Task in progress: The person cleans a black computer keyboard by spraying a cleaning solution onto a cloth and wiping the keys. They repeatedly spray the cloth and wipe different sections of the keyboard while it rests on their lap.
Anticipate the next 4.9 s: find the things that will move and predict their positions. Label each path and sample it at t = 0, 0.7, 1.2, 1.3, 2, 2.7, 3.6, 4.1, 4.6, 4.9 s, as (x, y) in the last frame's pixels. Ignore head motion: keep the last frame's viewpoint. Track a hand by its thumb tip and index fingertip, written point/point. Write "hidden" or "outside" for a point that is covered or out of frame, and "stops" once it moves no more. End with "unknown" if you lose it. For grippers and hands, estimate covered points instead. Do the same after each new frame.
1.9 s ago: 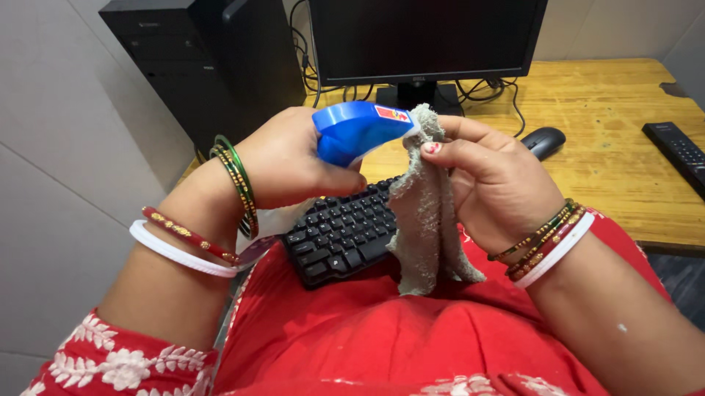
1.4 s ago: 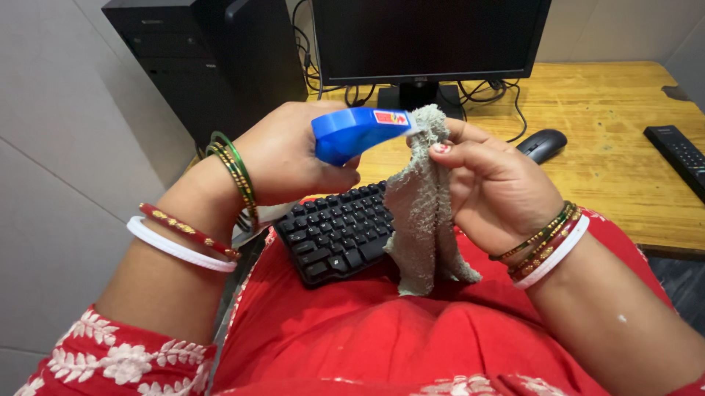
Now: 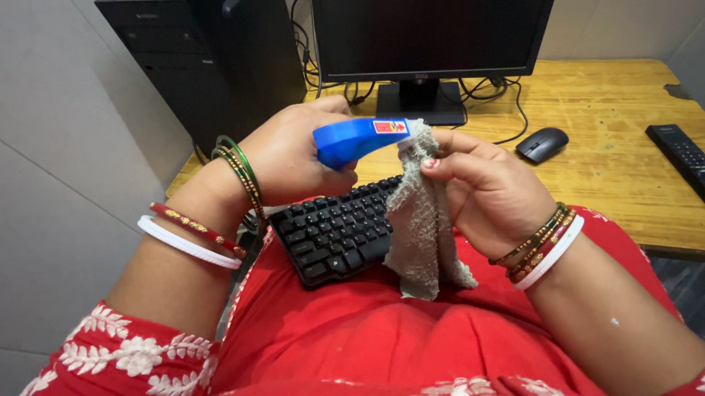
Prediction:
clear spray bottle with blue trigger head: (331, 157) (334, 158) (335, 139) (333, 136) (290, 116) (270, 140) (283, 131) stops
grey-green cleaning cloth: (421, 215) (421, 208) (420, 199) (419, 200) (447, 193) (673, 200) (531, 192) (524, 187) (518, 189) (512, 189)
black computer keyboard: (358, 228) (358, 228) (358, 228) (358, 228) (358, 228) (358, 228) (358, 228) (358, 228) (406, 210) (399, 212)
left hand: (350, 185)/(347, 157) (352, 185)/(350, 162) (350, 162)/(348, 136) (348, 161)/(343, 137) (325, 138)/(319, 97) (278, 109)/(266, 101) (297, 167)/(285, 187) (316, 205)/(298, 215) (320, 195)/(306, 199) (312, 186)/(297, 189)
right hand: (434, 163)/(403, 139) (437, 150)/(412, 122) (433, 153)/(409, 113) (434, 153)/(410, 115) (484, 137)/(469, 99) (598, 144)/(594, 122) (531, 175)/(526, 159) (528, 172)/(522, 157) (525, 174)/(518, 158) (517, 176)/(511, 159)

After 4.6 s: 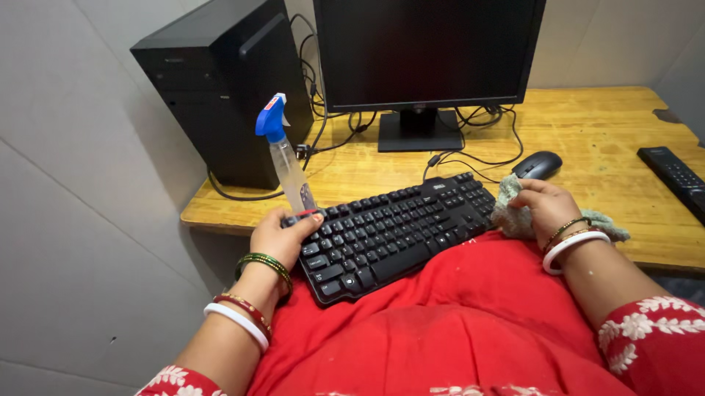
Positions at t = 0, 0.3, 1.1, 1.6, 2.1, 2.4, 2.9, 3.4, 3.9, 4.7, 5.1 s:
grey-green cleaning cloth: (511, 211) (505, 212) (490, 181) (460, 191) (475, 188) (541, 220) (559, 223) (532, 216) (499, 206) (486, 196) (509, 212)
black computer keyboard: (394, 233) (385, 235) (394, 241) (393, 236) (393, 237) (392, 239) (390, 236) (390, 237) (394, 231) (400, 219) (399, 215)
left hand: (319, 219)/(305, 222) (310, 210)/(296, 213) (299, 213)/(301, 215) (301, 214)/(303, 216) (307, 215)/(305, 215) (309, 216)/(304, 217) (309, 217)/(303, 217) (307, 215)/(301, 218) (309, 215)/(304, 216) (306, 208)/(305, 212) (307, 207)/(307, 210)
right hand: (516, 197)/(509, 182) (509, 199)/(503, 183) (492, 200)/(485, 182) (471, 208)/(455, 193) (486, 206)/(468, 191) (473, 208)/(451, 191) (490, 206)/(475, 194) (458, 210)/(439, 204) (502, 205)/(488, 193) (504, 224)/(487, 198) (511, 230)/(502, 200)

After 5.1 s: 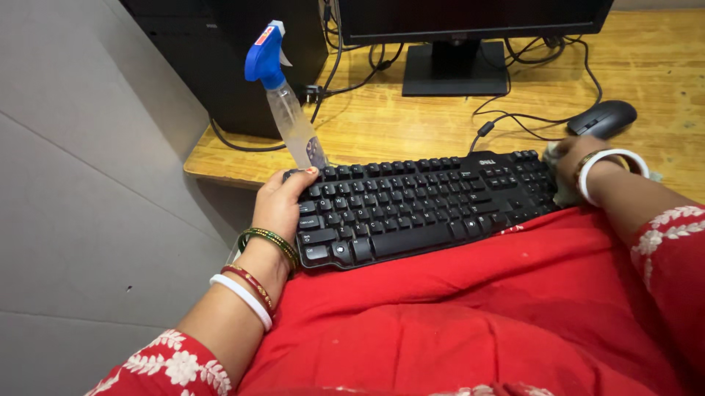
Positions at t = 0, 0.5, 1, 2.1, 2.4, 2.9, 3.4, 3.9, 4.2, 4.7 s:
grey-green cleaning cloth: (557, 176) (520, 149) (622, 177) (594, 178) (603, 178) (526, 163) (555, 172) (621, 153) (614, 154) (615, 161)
right hand: (556, 198)/(550, 161) (539, 166)/(518, 155) (531, 173)/(505, 153) (492, 173)/(465, 169) (497, 164)/(477, 161) (535, 166)/(526, 152) (555, 134)/(551, 138) (704, 100)/(702, 101) (660, 110)/(670, 108) (672, 106)/(677, 100)

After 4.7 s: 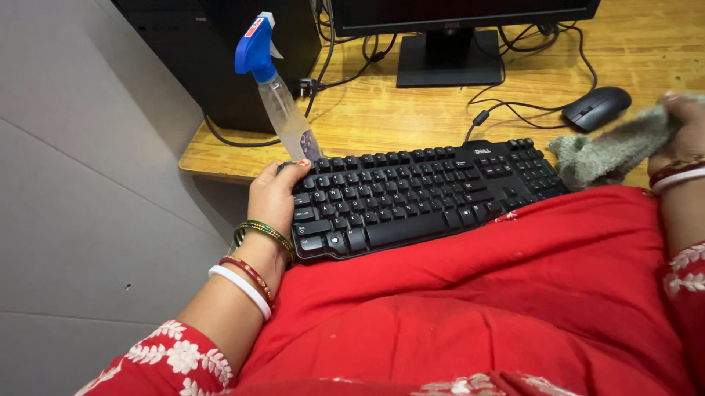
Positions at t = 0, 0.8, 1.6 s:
grey-green cleaning cloth: (611, 148) (519, 143) (540, 165)
right hand: (669, 92)/(674, 86) (525, 149)/(514, 141) (547, 157)/(525, 146)

